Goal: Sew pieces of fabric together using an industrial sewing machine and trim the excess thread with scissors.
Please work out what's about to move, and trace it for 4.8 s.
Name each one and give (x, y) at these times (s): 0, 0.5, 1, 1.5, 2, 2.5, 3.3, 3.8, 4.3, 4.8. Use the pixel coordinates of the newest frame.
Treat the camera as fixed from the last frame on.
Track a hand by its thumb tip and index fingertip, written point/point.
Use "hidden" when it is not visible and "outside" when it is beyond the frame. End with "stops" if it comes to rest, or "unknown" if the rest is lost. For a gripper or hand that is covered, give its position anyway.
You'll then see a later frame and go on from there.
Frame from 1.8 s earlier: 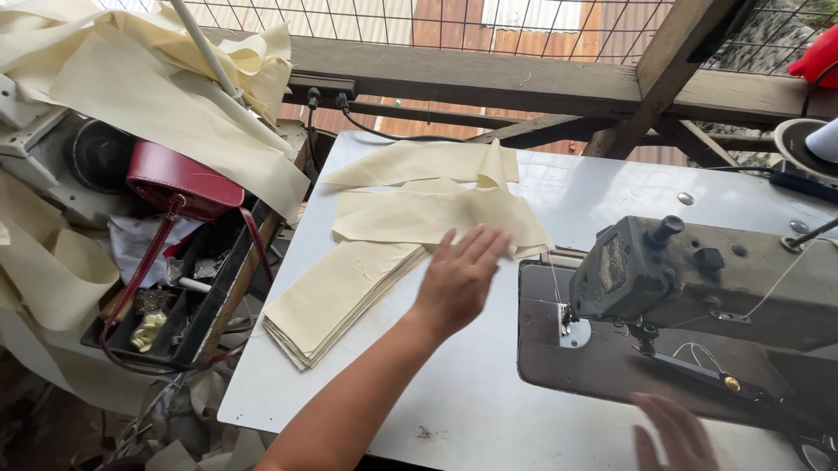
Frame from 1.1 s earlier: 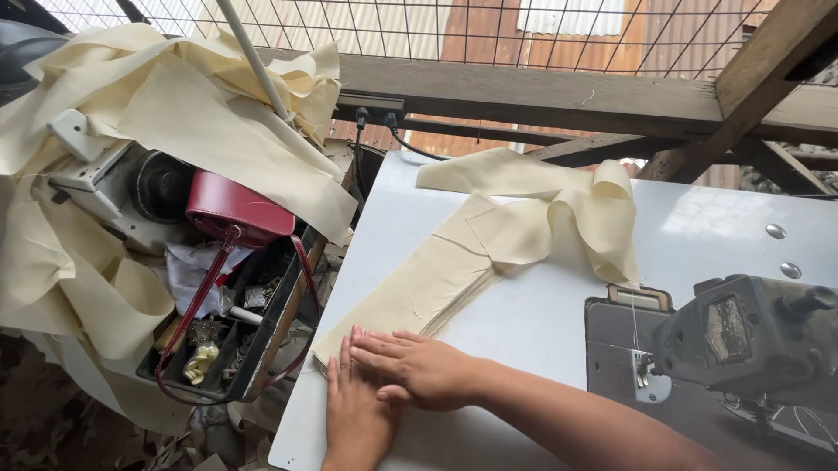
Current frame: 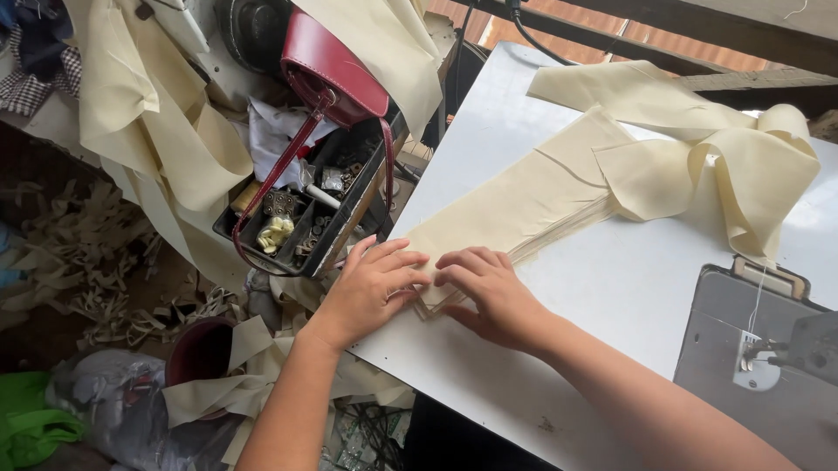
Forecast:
two-layer cream fabric strip: (517, 203) (515, 199) (517, 197) (516, 196) (516, 199) (517, 200) (660, 320) (617, 319) (636, 320) (635, 324)
left hand: (420, 298)/(429, 285) (427, 275)/(426, 275) (428, 276)/(428, 275) (425, 274)/(427, 275) (424, 283)/(428, 276) (435, 272)/(440, 270) (620, 392)/(674, 396) (679, 415)/(683, 364) (702, 413)/(701, 357) (698, 421)/(727, 382)
right hand: (446, 311)/(441, 287) (441, 302)/(441, 284) (430, 311)/(434, 296) (430, 312)/(435, 301) (442, 281)/(446, 284) (453, 286)/(452, 285) outside outside/(795, 450) (753, 439)/(757, 399) (757, 433)/(769, 390)

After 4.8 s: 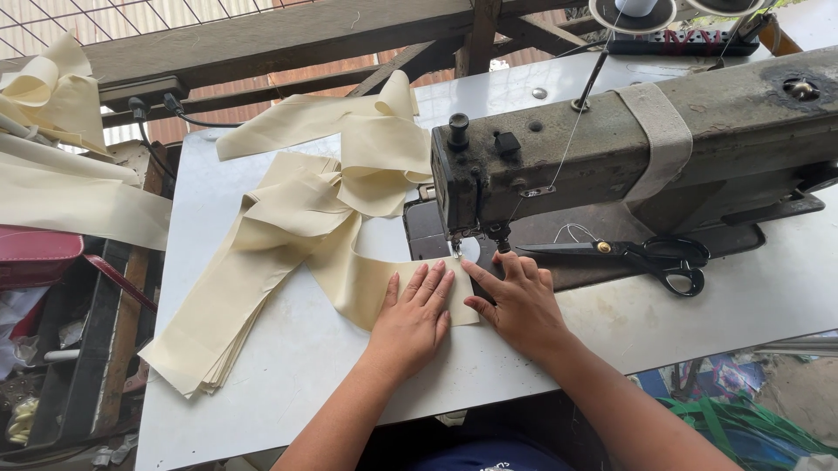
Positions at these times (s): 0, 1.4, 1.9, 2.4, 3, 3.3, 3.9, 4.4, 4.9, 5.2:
two-layer cream fabric strip: (360, 281) (364, 287) (366, 286) (366, 285) (367, 285) (366, 286) (367, 285) (362, 274) (354, 256) (351, 247)
left hand: (445, 316)/(451, 276) (457, 314)/(450, 272) (458, 316)/(449, 273) (458, 317)/(449, 271) (458, 317)/(450, 271) (457, 316)/(450, 271) (455, 314)/(449, 269) (452, 302)/(447, 257) (445, 285)/(441, 244) (442, 272)/(437, 232)
right hand: (467, 299)/(464, 264) (478, 324)/(473, 280) (479, 350)/(472, 310) (482, 350)/(471, 312) (482, 350)/(472, 312) (481, 349)/(472, 311) (480, 348)/(474, 309) (475, 338)/(470, 297) (467, 315)/(464, 276) (477, 314)/(475, 274)

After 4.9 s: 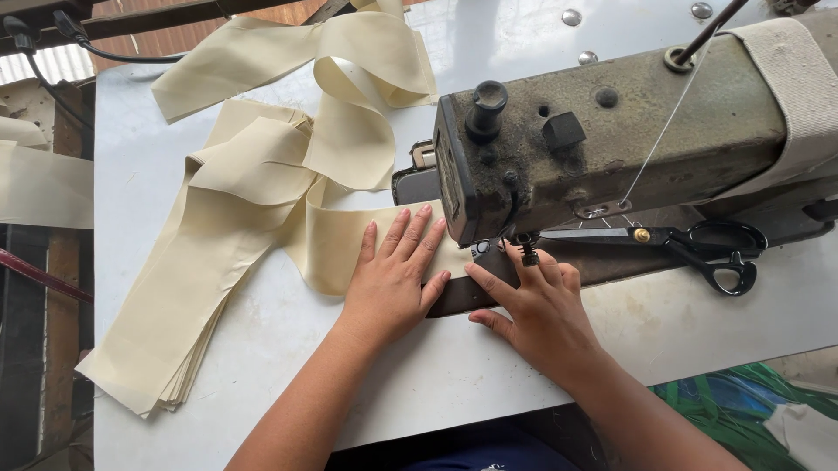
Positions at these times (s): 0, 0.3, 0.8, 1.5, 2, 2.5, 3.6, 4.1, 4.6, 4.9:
two-layer cream fabric strip: (334, 243) (330, 232) (322, 219) (356, 218) (377, 247) (411, 276) (409, 261) (399, 262) (381, 272) (405, 264)
single cream fabric strip: hidden hidden hidden hidden hidden hidden (260, 278) (218, 332) stops
stack of cream fabric strips: (196, 262) (196, 262) (196, 262) (184, 258) (182, 264) (186, 263) (211, 213) (191, 232) stops
left hand: (447, 277)/(441, 225) (443, 261)/(437, 211) (435, 230)/(419, 181) (231, 238)/(227, 210) (360, 321)/(336, 274) (329, 328)/(320, 287) (209, 182)/(202, 182) (336, 302)/(329, 297) (399, 335)/(377, 287) (442, 344)/(423, 290)
right hand: (473, 316)/(470, 267) (484, 313)/(483, 264) (499, 323)/(503, 274) (345, 327)/(342, 250) (426, 316)/(415, 265) (380, 351)/(366, 324) (378, 350)/(366, 312) (364, 348)/(358, 329) (396, 329)/(407, 335) (447, 328)/(448, 349)

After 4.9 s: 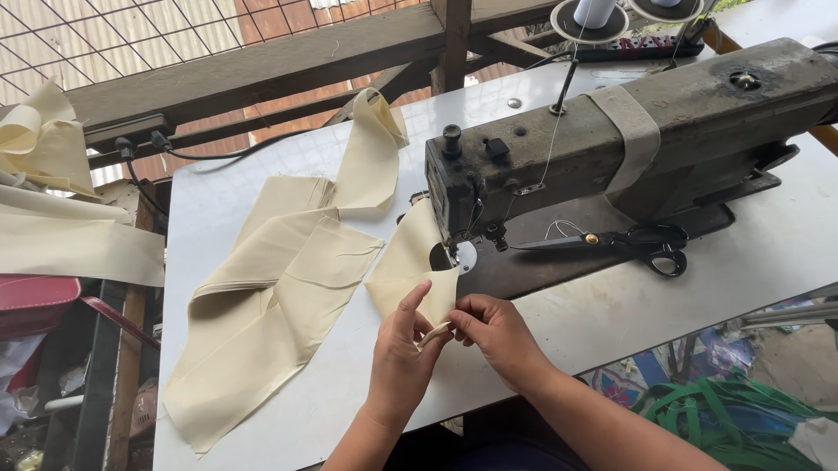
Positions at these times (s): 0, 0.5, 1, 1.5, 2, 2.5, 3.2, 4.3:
two-layer cream fabric strip: (412, 268) (407, 269) (404, 269) (406, 271) (406, 270) (405, 273) (381, 275) (387, 282)
single cream fabric strip: (275, 340) (275, 340) (275, 340) (275, 340) (275, 340) (275, 340) (275, 340) outside
left hand: (447, 331)/(427, 286) (430, 334)/(403, 288) (442, 338)/(416, 295) (433, 341)/(418, 299) (439, 337)/(422, 302) (354, 243)/(339, 223) (144, 326)/(138, 316) outside
right hand: (449, 315)/(451, 330) (443, 321)/(444, 325) (433, 345)/(451, 332) (450, 336)/(456, 329) (456, 323)/(460, 327) (488, 333)/(488, 339) (437, 342)/(438, 343) (478, 303)/(474, 300)

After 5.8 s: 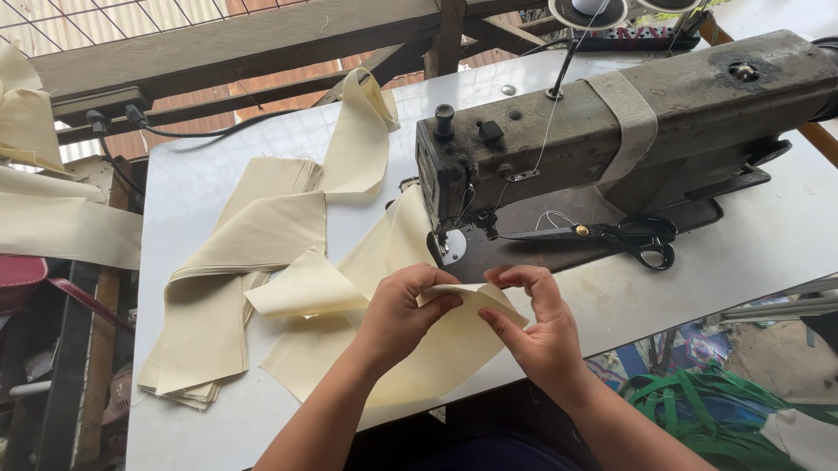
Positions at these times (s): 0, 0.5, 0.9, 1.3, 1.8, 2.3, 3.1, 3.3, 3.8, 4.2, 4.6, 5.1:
two-layer cream fabric strip: (382, 259) (379, 265) (380, 263) (380, 264) (378, 260) (380, 262) (369, 264) (365, 267) (361, 280) stops
single cream fabric strip: (419, 360) (434, 363) (438, 360) (438, 340) (437, 362) (458, 365) (444, 351) (447, 347) stops
left hand: (460, 300)/(460, 296) (463, 310)/(458, 298) (460, 313)/(460, 297) (442, 317)/(441, 287) (422, 284)/(427, 280) (444, 307)/(438, 312) (415, 290)/(405, 271) (415, 290)/(402, 270) (419, 301)/(408, 278) (414, 295)/(397, 272) (411, 290)/(389, 269) (408, 289)/(385, 268)
right hand: (482, 314)/(496, 287) (467, 301)/(469, 302) (475, 290)/(476, 294) (528, 290)/(529, 290) (497, 411)/(522, 421) (460, 280)/(459, 285) (485, 287)/(473, 271) (495, 278)/(492, 259) (483, 275)/(477, 275) (478, 277)/(492, 265) (477, 278)/(491, 257) (478, 273)/(486, 274)

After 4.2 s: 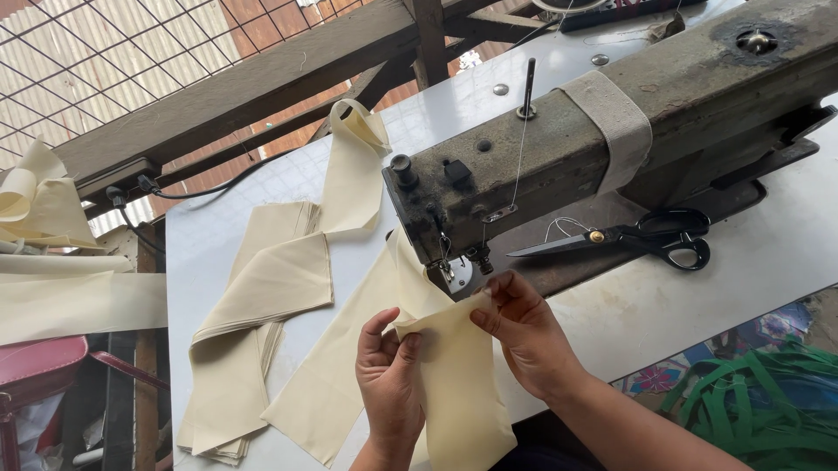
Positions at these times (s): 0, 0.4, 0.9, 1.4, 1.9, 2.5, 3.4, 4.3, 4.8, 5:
two-layer cream fabric strip: (356, 330) (354, 334) (352, 332) (350, 332) (350, 333) (351, 334) (339, 336) (376, 285) (376, 261) (382, 262)
single cream fabric strip: (461, 386) (462, 384) (464, 386) (460, 384) (461, 382) (467, 386) (449, 387) (404, 348) (374, 326) (384, 325)
left hand: (414, 337)/(395, 313) (409, 332)/(387, 311) (406, 332)/(383, 310) (405, 326)/(381, 307) (412, 328)/(386, 305) (414, 327)/(388, 305) (404, 320)/(382, 299) (342, 327)/(380, 277) (409, 320)/(430, 294) (441, 354)/(453, 306)
right hand: (474, 313)/(489, 297) (473, 314)/(487, 289) (475, 308)/(484, 308) (476, 303)/(474, 287) (482, 308)/(470, 286) (475, 305)/(474, 306) (464, 313)/(463, 294) (492, 294)/(488, 293) (453, 287)/(454, 290) (471, 295)/(472, 286)

